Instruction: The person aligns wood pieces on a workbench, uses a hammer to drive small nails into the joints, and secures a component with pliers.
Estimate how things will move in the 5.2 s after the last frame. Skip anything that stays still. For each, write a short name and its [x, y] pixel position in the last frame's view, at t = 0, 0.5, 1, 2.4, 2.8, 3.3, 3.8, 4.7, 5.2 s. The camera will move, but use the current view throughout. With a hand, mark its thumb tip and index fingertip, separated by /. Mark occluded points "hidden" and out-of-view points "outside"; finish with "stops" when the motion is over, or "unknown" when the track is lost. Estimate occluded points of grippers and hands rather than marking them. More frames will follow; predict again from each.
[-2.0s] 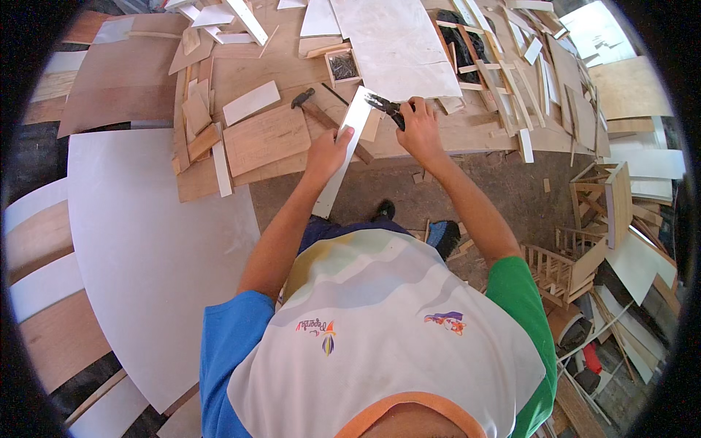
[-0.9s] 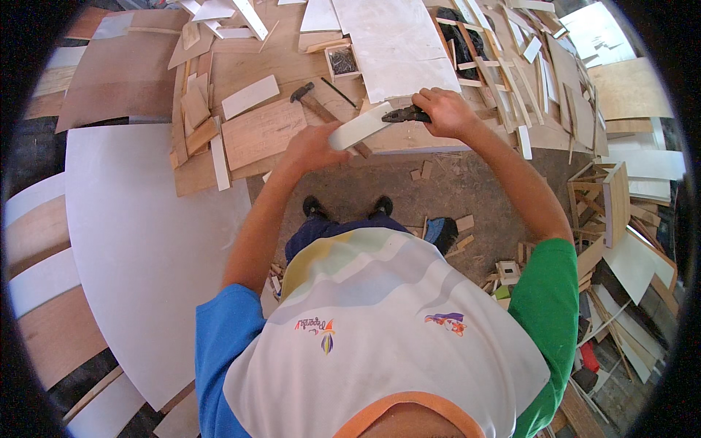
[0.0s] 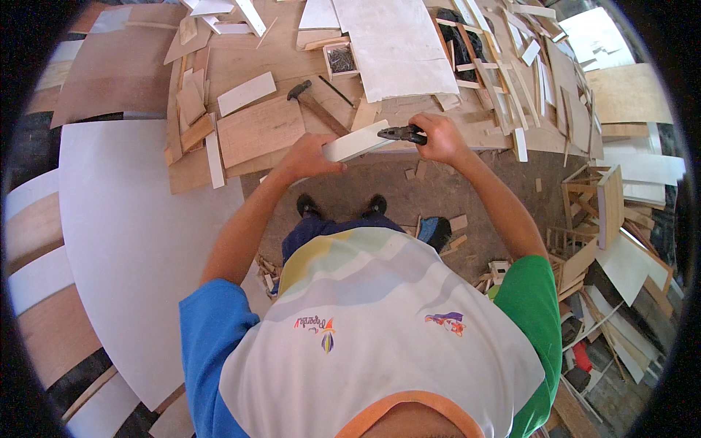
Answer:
white wooden piece with nails: [334, 151] [334, 157] [326, 131] [339, 132] [339, 135] [344, 137] [336, 138] [324, 135] [322, 127]
black pliers: [406, 134] [406, 137] [397, 116] [389, 89] [389, 87] [391, 85] [386, 90] [388, 100] [392, 93]
left hand: [342, 169]/[339, 147] [342, 174]/[338, 152] [333, 150]/[326, 132] [351, 116]/[344, 114] [351, 118]/[345, 116] [344, 109]/[351, 127] [339, 108]/[349, 129] [341, 134]/[320, 130] [336, 142]/[320, 121]
right hand: [420, 139]/[413, 124] [418, 140]/[411, 126] [411, 125]/[406, 110] [404, 109]/[401, 75] [405, 102]/[401, 82] [403, 98]/[405, 84] [394, 107]/[394, 93] [406, 112]/[393, 87] [417, 99]/[397, 73]

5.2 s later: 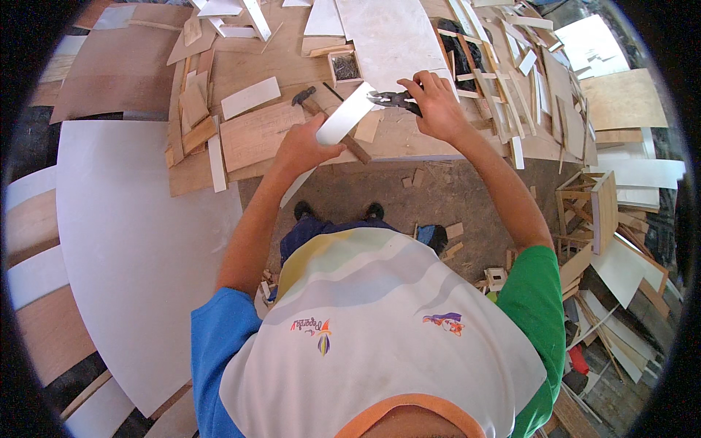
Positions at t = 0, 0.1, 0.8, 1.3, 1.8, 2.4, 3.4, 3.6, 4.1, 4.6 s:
white wooden piece with nails: [330, 132] [332, 133] [323, 125] [318, 138] [311, 132] [326, 131] [315, 138] [315, 138] [313, 118] [310, 107]
black pliers: [399, 101] [398, 101] [401, 107] [398, 121] [460, 76] [397, 112] [401, 120] [400, 121] [400, 104] [402, 99]
left hand: [343, 148]/[327, 127] [343, 149]/[330, 124] [321, 139]/[321, 110] [318, 156]/[321, 127] [328, 149]/[328, 130] [348, 146]/[320, 127] [325, 154]/[318, 129] [326, 156]/[317, 129] [329, 136]/[313, 118] [300, 120]/[314, 91]
right hand: [423, 107]/[404, 82] [421, 106]/[403, 83] [422, 111]/[411, 97] [418, 124]/[406, 111] [435, 97]/[437, 84] [417, 128]/[405, 103] [420, 126]/[406, 111] [418, 127]/[404, 113] [417, 113]/[406, 101] [418, 113]/[411, 100]

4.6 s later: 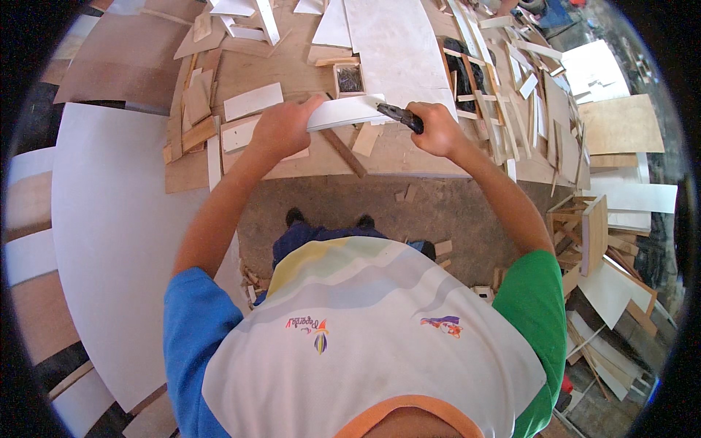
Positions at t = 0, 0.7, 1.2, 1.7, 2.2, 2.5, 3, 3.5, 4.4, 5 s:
white wooden piece with nails: [314, 117] [320, 126] [317, 120] [325, 116] [328, 116] [328, 123] [364, 135] [405, 118] [357, 121] [360, 186]
black pliers: [404, 117] [404, 123] [401, 119] [400, 115] [439, 107] [407, 132] [418, 131] [437, 146] [434, 154] [428, 144]
small nail: hidden hidden hidden [387, 89] [439, 74] [395, 102] [404, 100] hidden hidden hidden
left hand: [303, 129]/[320, 101] [307, 139]/[321, 112] [309, 131]/[320, 104] [319, 125]/[328, 97] [325, 140]/[314, 113] [336, 115]/[329, 111] [369, 128]/[373, 125] [423, 124]/[413, 104] [371, 124]/[363, 116] [376, 186]/[364, 175]
right hand: [419, 131]/[413, 119] [416, 138]/[410, 122] [406, 140]/[404, 122] [393, 137]/[395, 122] [424, 117]/[425, 107] [397, 148]/[396, 136] [401, 148]/[402, 134] [428, 163]/[419, 143] [434, 168]/[440, 154] [424, 155]/[431, 141]

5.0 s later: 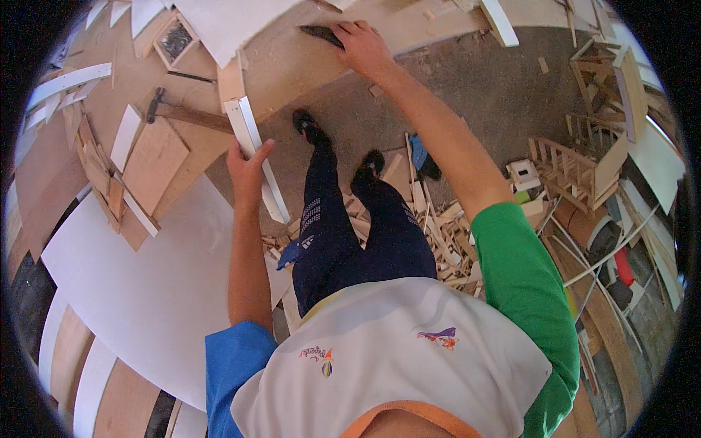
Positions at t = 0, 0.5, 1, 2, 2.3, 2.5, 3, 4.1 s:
white wooden piece with nails: [254, 155] [338, 163] [350, 144] [352, 135] [354, 151] [364, 168] [314, 166] [170, 102]
left hand: [271, 144]/[256, 135] [354, 164]/[344, 153] [363, 141]/[357, 133] [365, 132]/[358, 126] [366, 150]/[358, 142] [378, 169]/[370, 157] [340, 152]/[317, 126] [168, 75]/[175, 78]
right hand: [335, 49]/[334, 25] [402, 134]/[405, 131] [390, 143]/[393, 141] [394, 121]/[396, 122] [388, 152]/[386, 154] [393, 163]/[391, 165] [362, 117]/[361, 119] [200, 34]/[206, 33]

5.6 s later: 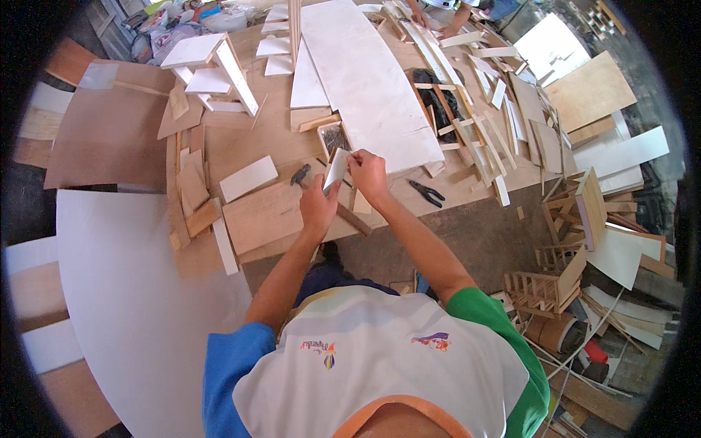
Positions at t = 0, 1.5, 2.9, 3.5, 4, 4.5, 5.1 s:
white wooden piece with nails: [333, 177] [250, 219] [248, 217] [272, 220] [302, 189] [306, 183] [301, 164]
left hand: [338, 182]/[325, 184] [256, 216]/[254, 207] [244, 207]/[238, 201] [228, 202]/[231, 203] [242, 254]/[226, 250] [240, 252]/[224, 246] [244, 243]/[235, 233]
right hand: [349, 158]/[351, 160] [270, 187]/[265, 184] [255, 209]/[255, 196] [292, 226]/[290, 212] [312, 220]/[321, 200] [309, 205]/[311, 195] [295, 187]/[297, 183]

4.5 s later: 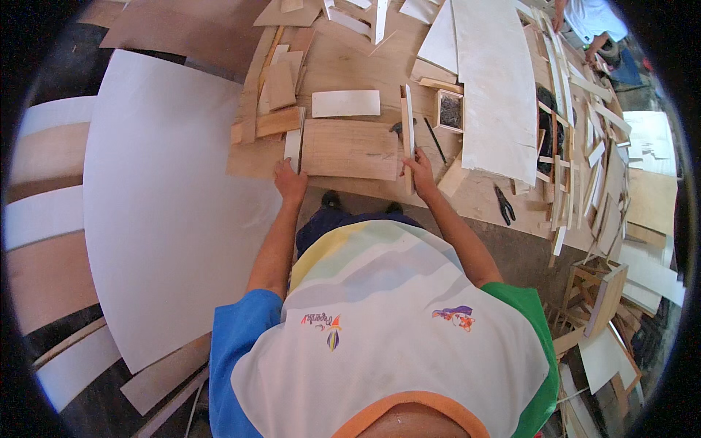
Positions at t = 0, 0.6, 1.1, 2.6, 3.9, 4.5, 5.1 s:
white wooden piece with nails: [407, 137] [415, 117] [394, 141] [357, 146] [357, 144] [365, 142] [385, 142]
wooden-handled hammer: [403, 148] [403, 148] [403, 148] [420, 150] [414, 149] stops
left hand: [303, 170]/[289, 158] [313, 164]/[307, 150] [371, 161]/[370, 142] [373, 159]/[370, 151] [369, 159]/[366, 150] [372, 157]/[368, 152] [375, 160]/[375, 142]
right hand: [401, 160]/[405, 150] [398, 136]/[400, 132] [386, 147]/[393, 144] [422, 187]/[424, 178] [379, 163]/[381, 146] [379, 161]/[378, 146] [377, 160]/[382, 141]

